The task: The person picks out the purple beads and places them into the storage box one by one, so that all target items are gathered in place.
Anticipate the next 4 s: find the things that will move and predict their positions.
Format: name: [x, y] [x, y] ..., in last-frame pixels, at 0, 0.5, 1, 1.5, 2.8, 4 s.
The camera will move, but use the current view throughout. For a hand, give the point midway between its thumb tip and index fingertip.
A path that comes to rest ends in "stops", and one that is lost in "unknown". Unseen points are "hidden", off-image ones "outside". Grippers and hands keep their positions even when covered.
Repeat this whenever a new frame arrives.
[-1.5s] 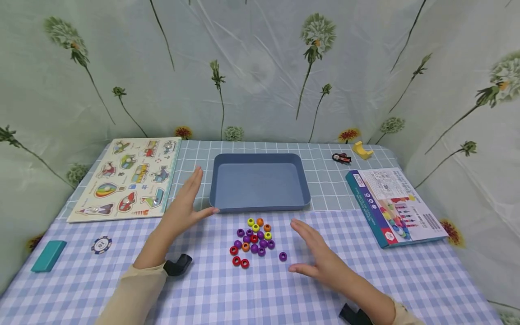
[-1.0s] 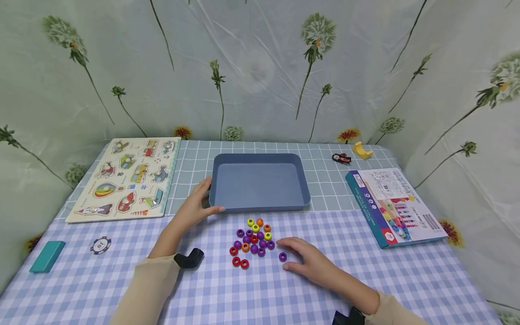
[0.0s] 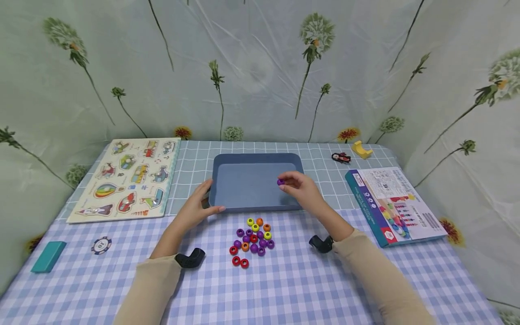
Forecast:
purple bead: [280, 182] [266, 182] stops
purple bead: [271, 244] [271, 244] [271, 244] [271, 244] [278, 184] hidden
right hand: [277, 184] [263, 183] [262, 180] [267, 225] [274, 186] [269, 194]

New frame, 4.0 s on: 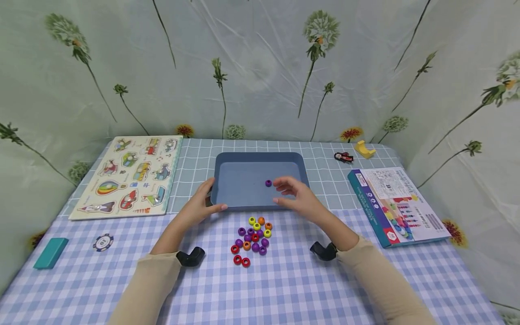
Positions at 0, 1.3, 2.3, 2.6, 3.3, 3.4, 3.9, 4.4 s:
purple bead: [265, 243] [268, 220] [276, 193] [276, 204] stops
purple bead: [260, 234] [260, 234] [260, 234] [260, 234] [272, 238] [271, 238] [280, 192] [278, 188]
right hand: [271, 193] [265, 223] [273, 189] [276, 207] [269, 241] [269, 241] [278, 195] [276, 189]

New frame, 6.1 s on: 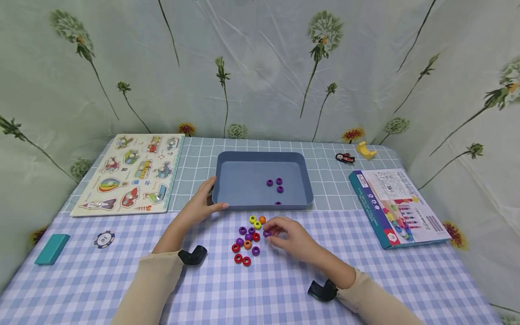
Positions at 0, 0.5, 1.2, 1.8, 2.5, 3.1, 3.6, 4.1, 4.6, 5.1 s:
purple bead: [266, 233] [275, 185] stops
purple bead: [255, 251] [255, 251] [255, 251] [255, 251] [255, 250] [282, 181] stops
right hand: [263, 236] [272, 187] [272, 184] [257, 238] [250, 252] [278, 183] [278, 182] [267, 192] [247, 230] [246, 232]

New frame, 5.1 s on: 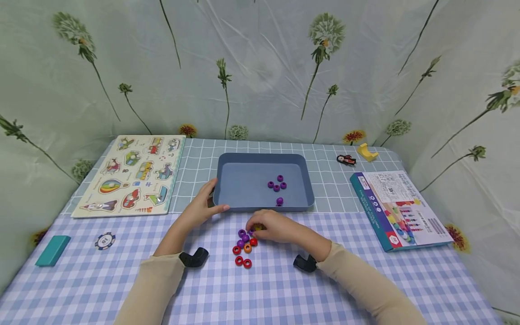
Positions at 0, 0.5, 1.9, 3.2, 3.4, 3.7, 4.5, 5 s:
purple bead: [250, 233] [269, 190] [277, 200] stops
purple bead: [245, 238] [245, 238] [245, 238] [259, 202] [275, 188] [281, 191] [285, 198] [285, 198]
right hand: [247, 234] [266, 193] [238, 228] [257, 204] [272, 190] [277, 191] [246, 214] [235, 238]

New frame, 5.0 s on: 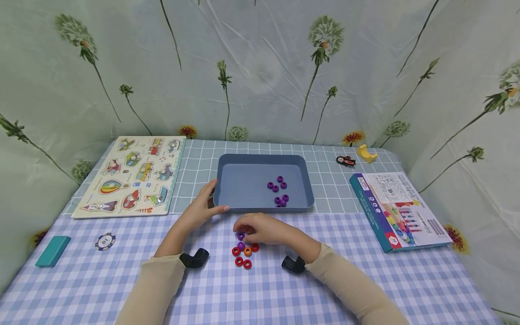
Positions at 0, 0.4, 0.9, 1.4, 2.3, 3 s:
purple bead: [241, 236] [240, 235] [259, 195] [281, 190] stops
right hand: [235, 239] [236, 238] [256, 197] [277, 190] [250, 215] [235, 252]

